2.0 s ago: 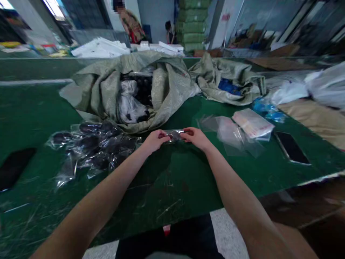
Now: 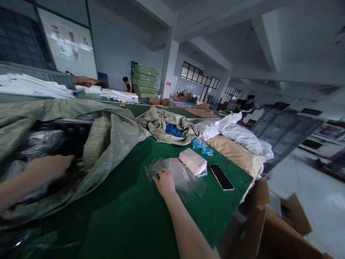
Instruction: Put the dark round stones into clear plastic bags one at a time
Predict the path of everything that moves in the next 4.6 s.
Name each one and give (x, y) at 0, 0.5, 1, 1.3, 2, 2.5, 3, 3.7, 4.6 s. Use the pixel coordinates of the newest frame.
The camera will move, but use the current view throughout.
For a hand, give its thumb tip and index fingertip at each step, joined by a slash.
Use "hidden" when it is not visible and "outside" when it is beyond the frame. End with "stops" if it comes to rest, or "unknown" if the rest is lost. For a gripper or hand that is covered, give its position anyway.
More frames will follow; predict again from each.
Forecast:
dark round stone: hidden (71, 197) (84, 225) stops
clear plastic bag: (157, 170) (151, 169) (93, 217) (84, 223) (57, 203) (64, 186) (63, 185) (55, 187) (54, 188)
right hand: (153, 178)/(155, 175) (154, 168)/(153, 170) (114, 182)/(115, 194) (104, 192)/(107, 209) (77, 187)/(77, 189) (71, 174)/(73, 170) (74, 174)/(65, 184) (84, 174)/(86, 185) (91, 177)/(90, 184)

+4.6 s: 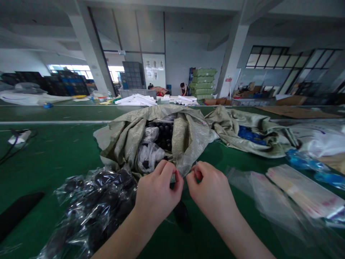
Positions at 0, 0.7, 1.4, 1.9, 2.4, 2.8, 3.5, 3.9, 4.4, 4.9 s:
dark round stone: (181, 212) (181, 212) (181, 212) (181, 212) (181, 212) (190, 209) (192, 193) (195, 190) stops
clear plastic bag: (184, 177) (184, 179) (181, 186) (186, 193) (183, 183) (182, 182) (186, 175) (185, 175) (179, 170) (186, 175)
left hand: (175, 171)/(174, 177) (175, 172)/(173, 180) (177, 186)/(175, 187) (183, 189)/(185, 187) (183, 184)/(177, 176) (183, 185)/(176, 176) (183, 193)/(183, 181) (188, 195)/(189, 181) (185, 186)/(186, 184) (188, 186)/(184, 191)
right hand: (195, 173)/(199, 180) (194, 171)/(195, 174) (186, 188)/(184, 182) (191, 194)/(191, 189) (193, 195)/(187, 193) (187, 217)/(188, 206) (193, 201)/(195, 189) (196, 198)/(197, 187) (196, 196)/(198, 187) (201, 197)/(198, 185)

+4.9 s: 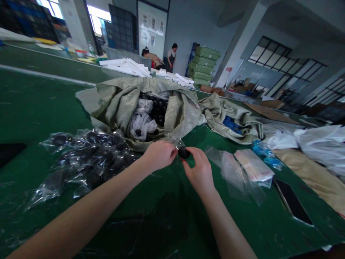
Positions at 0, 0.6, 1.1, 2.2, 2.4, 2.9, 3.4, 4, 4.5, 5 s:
dark round stone: (184, 153) (186, 151) (185, 150) (178, 145) (177, 145) (177, 146) (172, 149) (173, 157) (174, 156) (174, 160)
clear plastic bag: (176, 143) (179, 139) (177, 138) (179, 145) (178, 145) (178, 146) (176, 145) (175, 152) (176, 152) (176, 158)
left hand: (176, 151)/(172, 155) (177, 148)/(176, 147) (180, 150)/(178, 149) (171, 143)/(171, 145) (171, 142)/(170, 145) (170, 139)/(168, 143) (171, 139)/(167, 144) (174, 154)/(170, 149) (177, 158)/(171, 152) (171, 149)/(169, 152)
right hand: (185, 159)/(185, 149) (185, 158)/(187, 147) (187, 156)/(186, 145) (187, 143)/(193, 136) (184, 144)/(190, 136) (186, 139)/(194, 133) (184, 138)/(191, 131) (183, 142)/(187, 133) (182, 146)/(186, 137) (181, 149)/(185, 143)

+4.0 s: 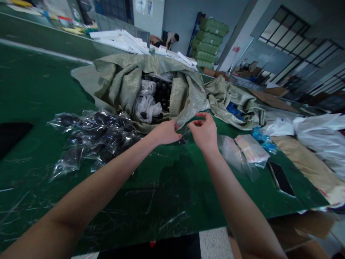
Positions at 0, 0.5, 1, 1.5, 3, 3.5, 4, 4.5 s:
dark round stone: (182, 139) (182, 138) (181, 142) (183, 147) (192, 135) (192, 133) (187, 132) (188, 134)
clear plastic bag: (183, 134) (183, 134) (183, 140) (181, 142) (194, 130) (194, 130) (191, 127) (188, 133)
left hand: (181, 136)/(178, 132) (184, 140)/(178, 134) (179, 132)/(176, 135) (178, 132)/(176, 134) (185, 131)/(185, 132) (186, 128)/(185, 130) (182, 125)/(181, 130) (182, 127)/(181, 130)
right hand: (192, 124)/(196, 116) (191, 128)/(194, 120) (189, 131)/(193, 126) (180, 147)/(183, 147) (203, 131)/(203, 133) (206, 132)/(205, 135) (197, 138)/(195, 139) (196, 141)/(195, 143)

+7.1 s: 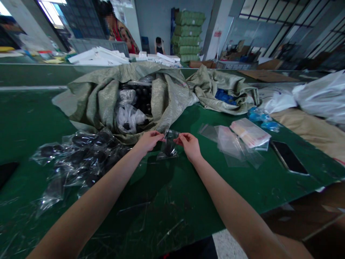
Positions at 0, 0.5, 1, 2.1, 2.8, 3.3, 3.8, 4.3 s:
clear plastic bag: (169, 143) (168, 144) (169, 143) (174, 148) (172, 148) (173, 148) (175, 148) (173, 145)
left hand: (165, 135)/(163, 138) (166, 136)/(165, 139) (163, 135)/(163, 138) (178, 136)/(176, 136) (177, 136)/(177, 135) (177, 136)/(177, 136) (178, 136)/(175, 137) (173, 134)/(173, 133)

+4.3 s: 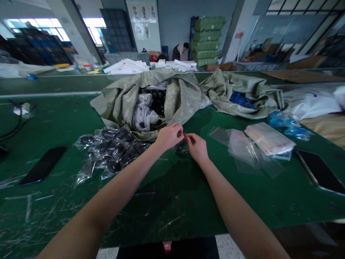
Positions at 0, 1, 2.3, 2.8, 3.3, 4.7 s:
dark round stone: (180, 146) (182, 149) (180, 149) (180, 152) (180, 153) (180, 142)
left hand: (181, 133)/(182, 133) (186, 134)/(188, 134) (172, 144)/(171, 141) (173, 140)/(172, 141) (175, 146)/(176, 145) (174, 136)/(174, 136)
right hand: (188, 138)/(184, 137) (188, 137)/(185, 137) (186, 136)/(186, 137) (188, 136)/(187, 136) (190, 149)/(187, 145) (189, 138)/(189, 136)

